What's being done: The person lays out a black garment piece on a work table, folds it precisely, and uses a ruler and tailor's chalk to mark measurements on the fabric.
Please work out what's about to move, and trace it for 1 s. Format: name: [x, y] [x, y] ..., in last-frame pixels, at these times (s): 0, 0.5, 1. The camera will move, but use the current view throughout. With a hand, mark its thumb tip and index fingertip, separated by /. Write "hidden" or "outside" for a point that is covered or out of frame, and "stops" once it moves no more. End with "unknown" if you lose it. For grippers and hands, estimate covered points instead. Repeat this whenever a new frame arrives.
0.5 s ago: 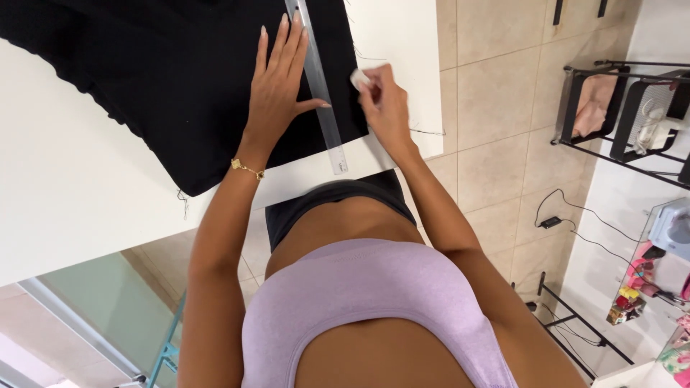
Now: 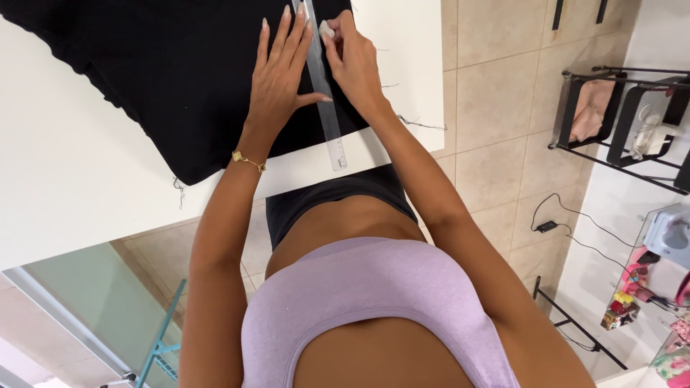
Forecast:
white tailor's chalk: [326, 30] [326, 30] [342, 106]
right hand: [324, 34]/[330, 36] [327, 36]/[326, 34] [346, 116]/[350, 110]

